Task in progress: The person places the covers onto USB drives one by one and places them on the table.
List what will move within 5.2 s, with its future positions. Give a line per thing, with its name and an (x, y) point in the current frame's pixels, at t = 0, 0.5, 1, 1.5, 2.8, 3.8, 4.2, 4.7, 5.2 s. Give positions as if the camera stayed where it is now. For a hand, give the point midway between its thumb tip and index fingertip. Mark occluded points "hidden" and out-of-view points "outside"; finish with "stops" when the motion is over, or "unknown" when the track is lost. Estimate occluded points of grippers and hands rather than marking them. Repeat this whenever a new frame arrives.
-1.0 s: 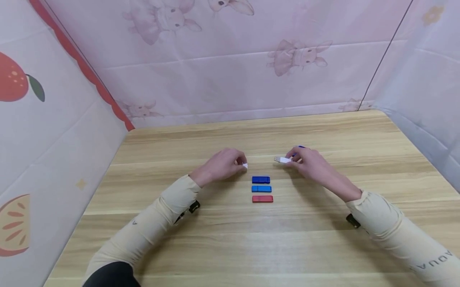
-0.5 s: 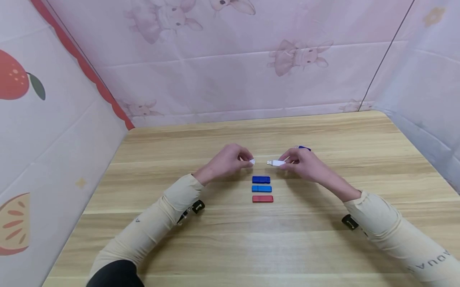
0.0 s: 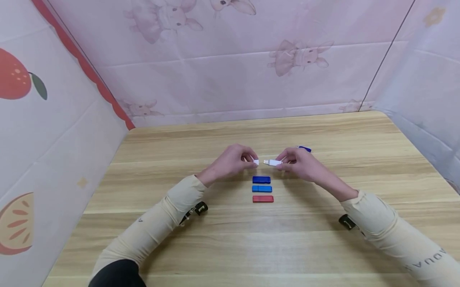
white USB drive: (274, 163) (271, 163) (269, 164) (267, 164) (264, 167) stops
left hand: (254, 164) (255, 165) (258, 165) (257, 165) (252, 167) (253, 171) (251, 168) (235, 153) (226, 159)
right hand: (274, 165) (271, 166) (268, 166) (266, 167) (264, 168) (263, 171) (263, 172) (265, 167) (273, 164)

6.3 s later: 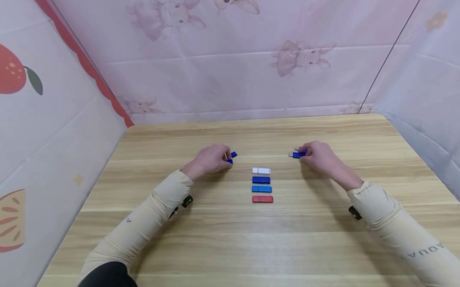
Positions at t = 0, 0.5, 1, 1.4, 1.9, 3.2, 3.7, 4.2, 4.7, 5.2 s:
blue USB drive: (297, 155) (296, 156) (291, 152) (287, 154) (284, 156) (285, 157) (282, 153) (278, 156) (278, 156) (281, 161)
dark blue USB cap: (230, 161) (233, 161) (235, 161) (236, 161) (239, 161) (241, 161) (245, 161) (249, 156) (250, 156) (244, 159)
left hand: (227, 163) (231, 163) (232, 163) (234, 163) (237, 163) (239, 163) (243, 163) (248, 158) (248, 158) (242, 161)
right hand: (296, 156) (295, 157) (290, 156) (286, 154) (284, 156) (282, 154) (283, 155) (280, 157) (280, 158) (282, 161)

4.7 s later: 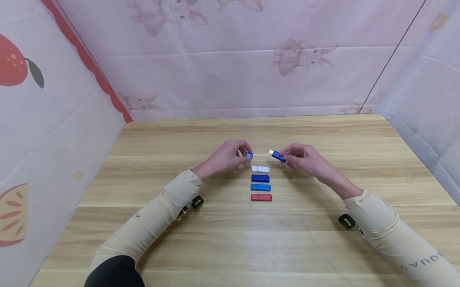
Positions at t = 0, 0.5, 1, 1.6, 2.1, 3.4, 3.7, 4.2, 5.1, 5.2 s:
blue USB drive: (277, 155) (280, 161) (288, 161) stops
dark blue USB drive: hidden hidden (300, 147) (300, 147) (302, 149) (283, 150) (277, 153) (272, 156) stops
dark blue USB cap: (249, 155) (244, 158) (241, 160) (240, 161) (240, 158) (249, 152) (255, 152) (262, 153) stops
left hand: (247, 157) (242, 160) (240, 162) (239, 163) (239, 161) (247, 154) (254, 153) (260, 156) stops
right hand: (279, 157) (282, 160) (290, 161) (292, 161) (302, 152) (283, 153) (277, 156) (272, 159) stops

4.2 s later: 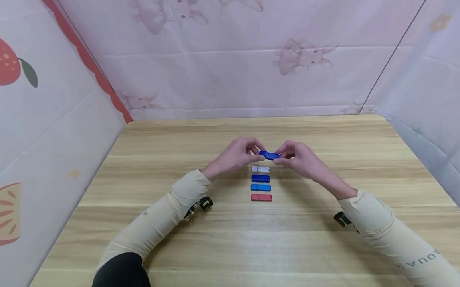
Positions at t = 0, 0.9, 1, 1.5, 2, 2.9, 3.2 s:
dark blue USB drive: (272, 155) (274, 156) (274, 157) (274, 155) (269, 152) (264, 159) (263, 161)
right hand: (272, 159) (272, 159) (272, 159) (271, 158) (268, 154) (263, 160) (263, 161)

